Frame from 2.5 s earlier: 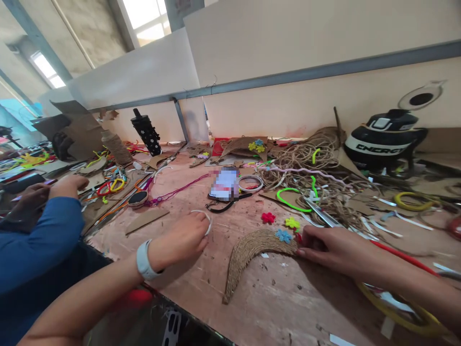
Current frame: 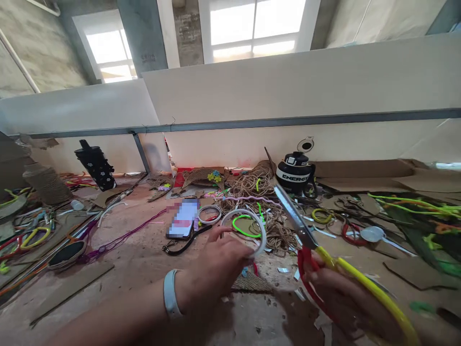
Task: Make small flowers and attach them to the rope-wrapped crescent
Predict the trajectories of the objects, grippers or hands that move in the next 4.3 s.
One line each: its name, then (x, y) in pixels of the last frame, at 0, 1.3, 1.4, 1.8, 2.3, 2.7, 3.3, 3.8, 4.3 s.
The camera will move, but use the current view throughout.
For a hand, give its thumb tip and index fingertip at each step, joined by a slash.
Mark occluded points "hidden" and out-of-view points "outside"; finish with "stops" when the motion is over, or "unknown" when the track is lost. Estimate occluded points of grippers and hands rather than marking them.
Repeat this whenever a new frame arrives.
white tape roll: (243, 234) hidden hidden hidden hidden hidden hidden hidden (230, 227)
large red and yellow scissors: (314, 248) hidden hidden (315, 259) (313, 260) (313, 261) (316, 260) (312, 256) (300, 261)
small white tape strip: hidden (257, 209) (257, 208) (262, 213) (265, 214) (264, 215) (259, 221) (253, 221) (237, 217)
left hand: (246, 258)/(253, 261) (249, 225)/(252, 216) (249, 225)/(251, 216) (252, 228)/(257, 220) (251, 230)/(257, 222) (253, 231)/(257, 223) (252, 233)/(257, 224) (246, 230)/(253, 220) (238, 220)/(240, 219)

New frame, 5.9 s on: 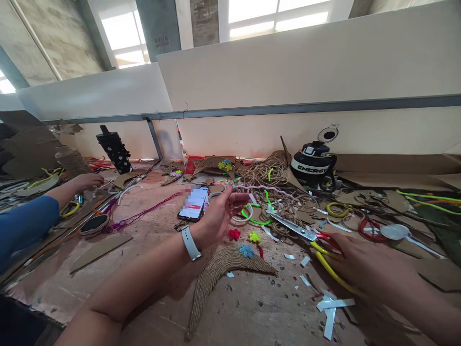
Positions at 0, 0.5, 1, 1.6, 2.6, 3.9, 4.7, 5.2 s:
rope-wrapped crescent with blue flower: (223, 259) (223, 259) (223, 259) (223, 259) (225, 268) stops
small white tape strip: (251, 198) (269, 236) (266, 247) (266, 241) (250, 262) stops
left hand: (235, 182)/(249, 197) (246, 220)/(276, 224) (240, 249)/(267, 234) (245, 251)/(266, 235) (243, 273)/(251, 249) (242, 275)/(252, 265) (243, 272)/(251, 259) (243, 273)/(252, 262)

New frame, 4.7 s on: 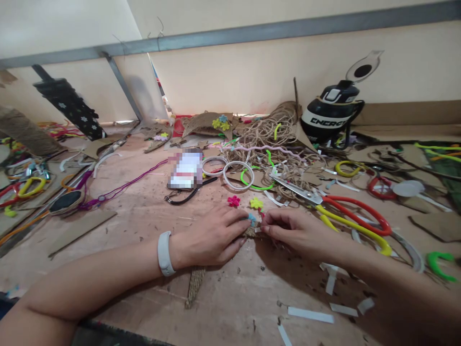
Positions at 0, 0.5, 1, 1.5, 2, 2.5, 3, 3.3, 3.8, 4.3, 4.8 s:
rope-wrapped crescent with blue flower: (228, 238) (227, 239) (228, 238) (227, 238) (228, 237) (228, 238) (228, 232) (222, 234) (222, 234) (218, 234) (218, 214)
small white tape strip: (258, 229) (257, 229) (258, 230) (258, 232) (257, 229) (258, 229) (263, 223) (255, 211) (241, 203) (244, 194) (232, 173)
left hand: (246, 242)/(254, 227) (246, 243)/(256, 230) (247, 245)/(257, 236) (249, 245)/(258, 235) (247, 246)/(255, 235) (245, 246)/(248, 233) (250, 233)/(251, 198) (253, 219)/(251, 206) (249, 213)/(249, 209) (251, 209)/(253, 207) (232, 192)/(231, 177)
right hand: (264, 231)/(269, 237) (260, 230)/(267, 234) (260, 230)/(267, 238) (260, 227)/(268, 234) (258, 226)/(266, 227) (254, 225)/(266, 224) (259, 223)/(267, 221) (255, 201)/(255, 203) (234, 193)/(236, 192) (248, 172)/(244, 167) (249, 189)/(245, 192)

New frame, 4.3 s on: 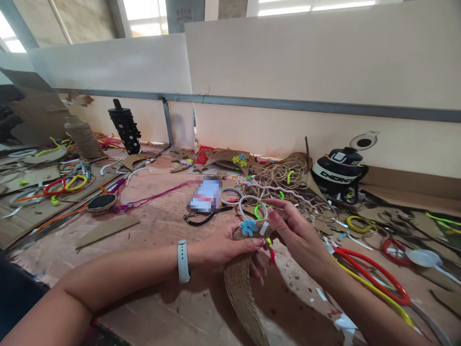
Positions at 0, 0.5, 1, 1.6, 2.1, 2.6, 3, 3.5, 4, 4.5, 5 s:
rope-wrapped crescent with blue flower: (238, 259) (240, 240) (244, 251) (243, 253) (244, 255) (244, 257) (244, 260) (244, 260) (236, 252) (231, 257) (232, 258)
small white tape strip: (264, 228) (255, 208) (260, 216) (259, 219) (259, 221) (258, 222) (258, 224) (259, 225) (260, 222) (265, 231) (264, 235)
left hand: (271, 242)/(269, 241) (255, 224)/(253, 211) (258, 230)/(257, 224) (256, 234)/(260, 226) (257, 234)/(260, 228) (256, 235)/(259, 226) (258, 238)/(260, 234) (259, 240)/(262, 234) (263, 232)/(261, 233) (264, 239)/(262, 230) (265, 244)/(259, 240)
right hand: (268, 209)/(262, 204) (268, 224)/(264, 226) (271, 229)/(262, 222) (269, 232)/(260, 227) (266, 228)/(261, 226) (265, 229)/(260, 227) (278, 238)/(261, 235) (274, 235)/(263, 239) (274, 224)/(269, 219) (265, 233)/(262, 232) (265, 233)/(263, 233)

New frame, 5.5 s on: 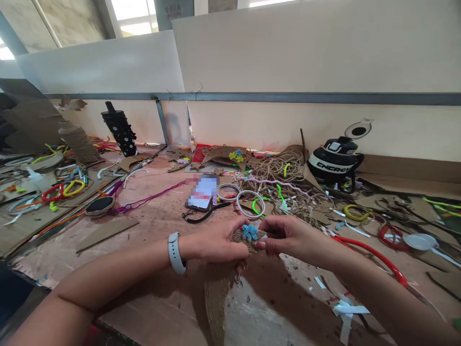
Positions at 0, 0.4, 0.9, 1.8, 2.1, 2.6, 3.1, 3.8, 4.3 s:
rope-wrapped crescent with blue flower: (226, 259) (223, 263) (221, 254) (222, 253) (219, 255) (218, 258) (222, 249) (224, 246) (220, 254)
small white tape strip: (262, 239) (260, 247) (259, 240) (256, 236) (254, 239) (254, 239) (256, 235) (258, 230) hidden
right hand: (254, 243)/(260, 242) (253, 253)/(264, 256) (262, 232)/(267, 247) (260, 220)/(261, 237) (255, 229)/(262, 244) (254, 229)/(262, 243) (256, 225)/(264, 238) (258, 221)/(267, 234) (250, 230)/(257, 239)

